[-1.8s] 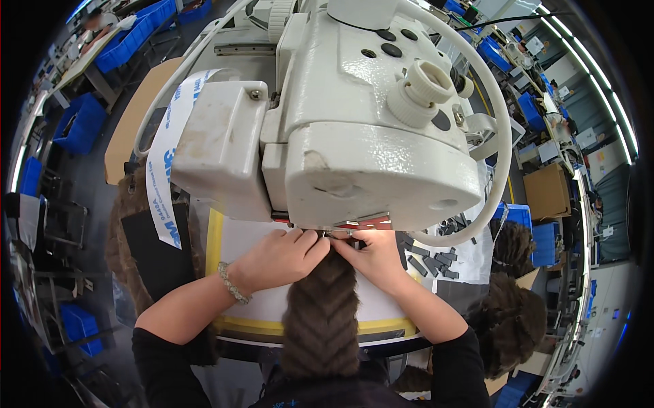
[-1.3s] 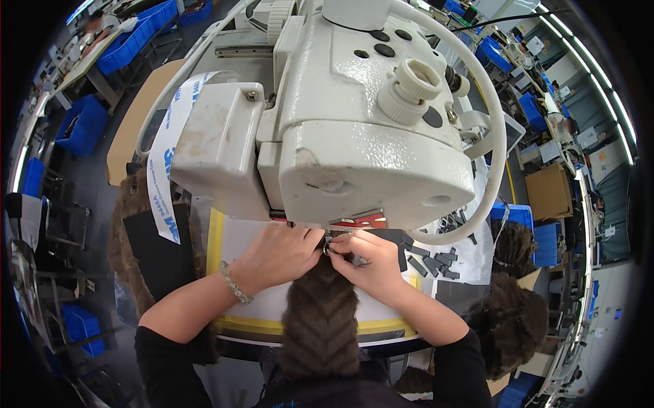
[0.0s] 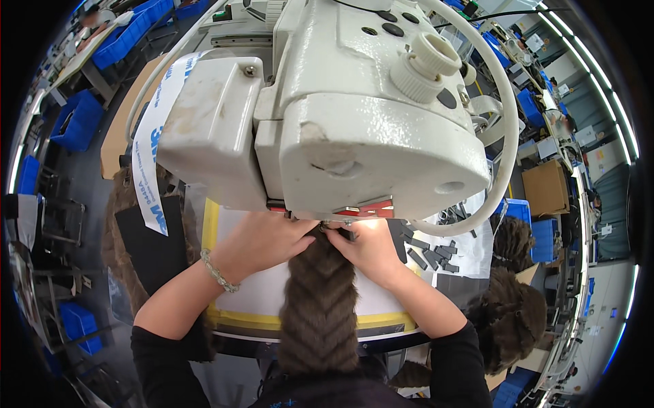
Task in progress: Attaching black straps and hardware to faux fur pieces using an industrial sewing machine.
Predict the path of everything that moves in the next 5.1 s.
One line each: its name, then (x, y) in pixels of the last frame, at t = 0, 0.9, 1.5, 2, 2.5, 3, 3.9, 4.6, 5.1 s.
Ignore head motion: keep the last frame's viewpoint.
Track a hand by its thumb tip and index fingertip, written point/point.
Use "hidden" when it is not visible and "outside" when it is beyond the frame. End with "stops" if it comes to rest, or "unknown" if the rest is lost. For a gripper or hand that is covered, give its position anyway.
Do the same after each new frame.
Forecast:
brown faux fur piece with strap and ring: (320, 301) (320, 300) (320, 299) (319, 299) (319, 301) (321, 299) (316, 297) (319, 295) (346, 322)
left hand: (309, 241)/(301, 229) (302, 241)/(300, 227) (301, 250)/(323, 230) (302, 251)/(321, 223) (300, 253)/(320, 226) (306, 251)/(322, 221) (312, 263)/(311, 223) (280, 284)/(275, 245) (336, 361)/(337, 321)
right hand: (330, 232)/(334, 227) (328, 226)/(339, 227) (336, 223)/(338, 211) (349, 228)/(343, 217) (350, 232)/(350, 226) (350, 229)/(337, 218) (340, 237)/(350, 232) (365, 307)/(366, 289) (368, 317)/(355, 288)

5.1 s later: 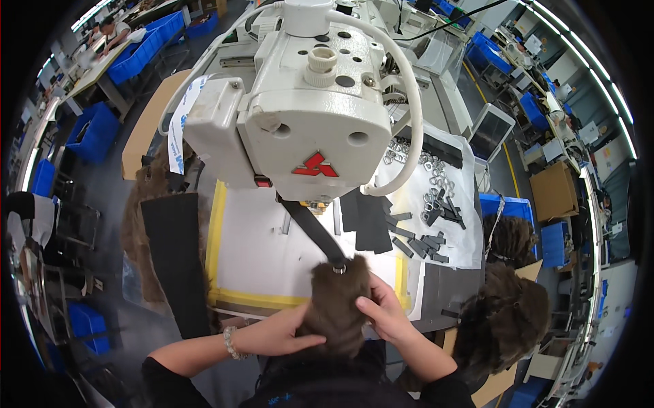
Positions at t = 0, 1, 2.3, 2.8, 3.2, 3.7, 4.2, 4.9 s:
brown faux fur piece with strap and ring: (337, 306) (330, 318) (515, 313) (516, 306) stops
left hand: (324, 342)/(328, 304) (327, 319)/(314, 268) (345, 233)/(366, 208) (339, 221)/(371, 206) (347, 222)/(364, 206) (345, 228)/(357, 205) unknown
right hand: (354, 298)/(345, 273) (334, 297)/(335, 297) (554, 309)/(555, 307) (578, 346)/(583, 349) (370, 234)/(370, 219) (361, 226)/(360, 219) unknown

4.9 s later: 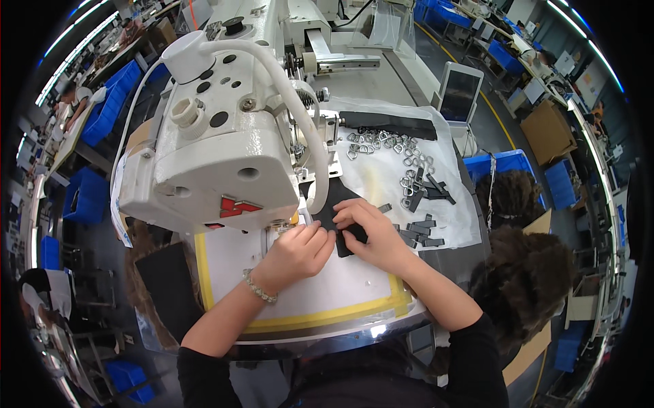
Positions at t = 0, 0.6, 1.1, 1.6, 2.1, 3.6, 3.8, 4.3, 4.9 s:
black fabric strap: (324, 214) (311, 224) (297, 229) (291, 231) (298, 234) (291, 232) (291, 232) (294, 233) (290, 239)
left hand: (322, 245)/(331, 233) (303, 260)/(309, 252) (291, 253)/(296, 247) (291, 258)/(290, 254) (293, 261)/(295, 252) (301, 268)/(305, 247) (302, 274)/(306, 252) (306, 270)/(305, 243) (311, 298)/(308, 265)
right hand: (348, 232)/(342, 219) (342, 243)/(327, 228) (341, 243)/(328, 234) (321, 231)/(309, 213) (318, 224)/(307, 204) (316, 216)/(309, 207) (318, 215)/(307, 205) stops

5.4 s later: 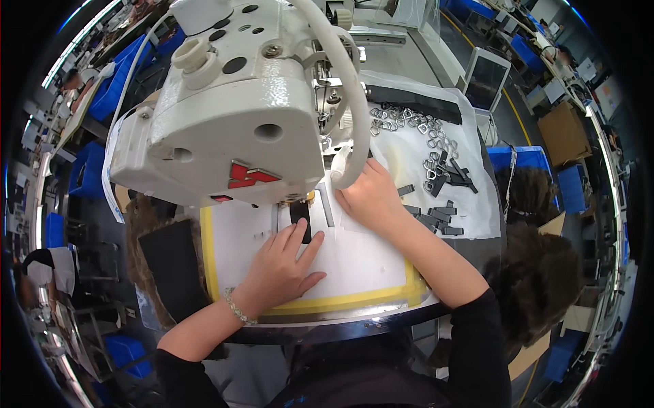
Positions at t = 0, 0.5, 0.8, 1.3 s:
black fabric strap: (299, 212) (305, 209) (305, 208) (304, 225)
left hand: (322, 275)/(319, 236) (324, 261)/(319, 220) (321, 266)/(321, 228) (319, 317)/(323, 278)
right hand: (344, 186)/(343, 184) (333, 193)/(336, 190) (333, 193)/(337, 190) (333, 193)/(324, 176)

